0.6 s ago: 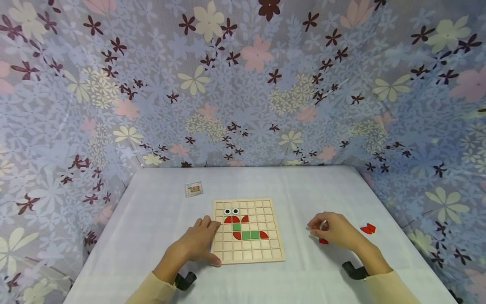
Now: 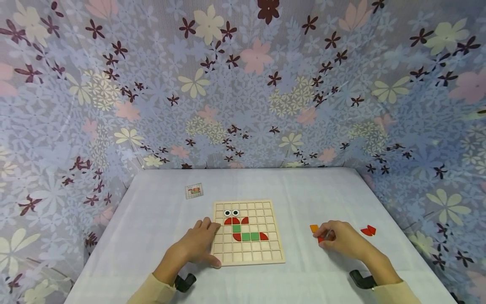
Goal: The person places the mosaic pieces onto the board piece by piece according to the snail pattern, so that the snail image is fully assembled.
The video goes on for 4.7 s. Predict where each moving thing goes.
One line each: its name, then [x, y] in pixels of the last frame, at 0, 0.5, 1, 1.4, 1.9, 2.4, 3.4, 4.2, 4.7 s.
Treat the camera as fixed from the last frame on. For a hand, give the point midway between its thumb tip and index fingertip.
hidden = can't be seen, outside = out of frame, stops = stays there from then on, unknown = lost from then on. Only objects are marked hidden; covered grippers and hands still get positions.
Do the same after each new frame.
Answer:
red quarter-circle tile: [320, 240] [320, 239] [312, 233] [294, 226] [266, 226] [246, 225] stops
right hand: [322, 240] [321, 241] [313, 235] [296, 227] [272, 226] [253, 226] [251, 228] [259, 227] [283, 225]

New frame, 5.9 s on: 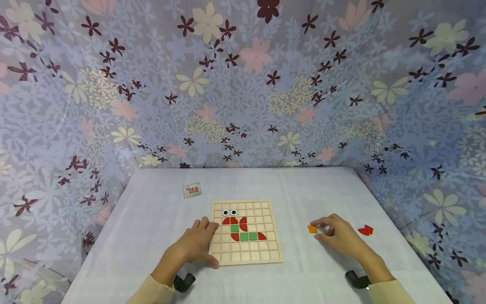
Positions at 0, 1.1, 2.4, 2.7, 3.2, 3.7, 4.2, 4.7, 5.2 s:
orange square tile: [313, 229] [285, 221] [254, 222] stops
right hand: [318, 230] [293, 223] [260, 222] [259, 221] [258, 220] [257, 219] [257, 220] [270, 219] [301, 226]

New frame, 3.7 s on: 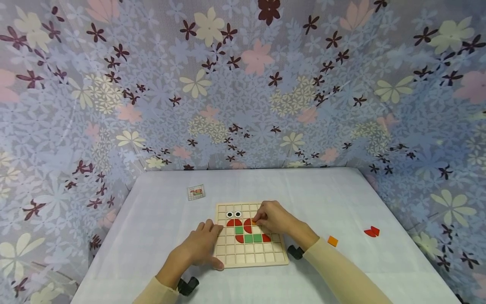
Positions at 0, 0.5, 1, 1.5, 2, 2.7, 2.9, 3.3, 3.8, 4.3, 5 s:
orange square tile: [333, 241] [333, 241] [333, 241] [333, 241] [333, 241] [333, 242] [333, 243] [326, 243] [308, 240] [292, 237] [271, 231]
right hand: [261, 221] [261, 222] [274, 221] [305, 227] [332, 240] [338, 242] [337, 242] [330, 244] [312, 242] [296, 237] [276, 230]

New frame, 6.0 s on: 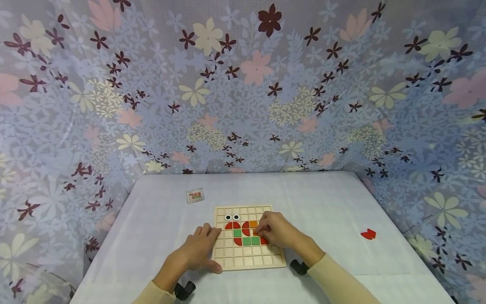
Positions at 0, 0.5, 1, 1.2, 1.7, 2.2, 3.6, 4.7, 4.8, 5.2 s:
red quarter-circle tile: [372, 233] [372, 233] [372, 233] [372, 233] [372, 233] hidden [333, 228] [276, 224] [272, 224] [263, 224]
right hand: [262, 232] [261, 232] [263, 231] [271, 233] [312, 231] [351, 227] [341, 230] [282, 225] [278, 225] [269, 226]

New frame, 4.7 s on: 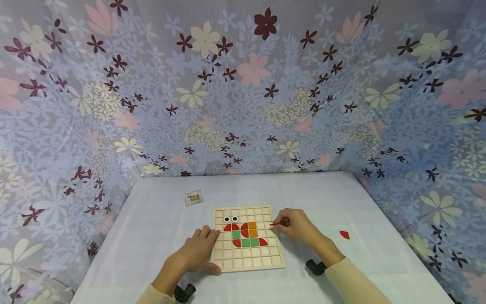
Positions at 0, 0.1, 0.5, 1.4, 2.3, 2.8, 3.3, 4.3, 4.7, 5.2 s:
red quarter-circle tile: [274, 225] [270, 224] [261, 225] stops
red quarter-circle tile: [345, 235] [345, 235] [345, 235] [345, 235] [345, 235] [343, 233] [344, 232] [340, 239] [326, 236] [311, 234]
right hand: [280, 226] [276, 226] [267, 226] [273, 223] [344, 232] [347, 233] [347, 233] [335, 233] [322, 229] [305, 232]

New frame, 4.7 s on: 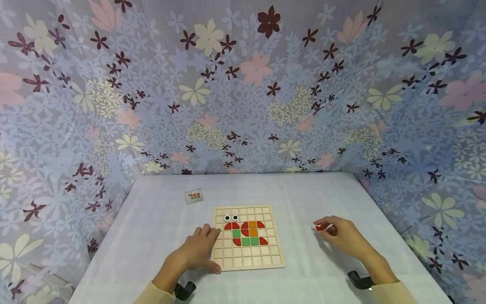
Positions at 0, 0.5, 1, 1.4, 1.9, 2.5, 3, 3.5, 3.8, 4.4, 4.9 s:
red quarter-circle tile: [320, 227] [304, 228] [288, 228] [276, 228] [266, 229] [264, 231] stops
right hand: [321, 229] [305, 231] [289, 230] [277, 230] [269, 231] stops

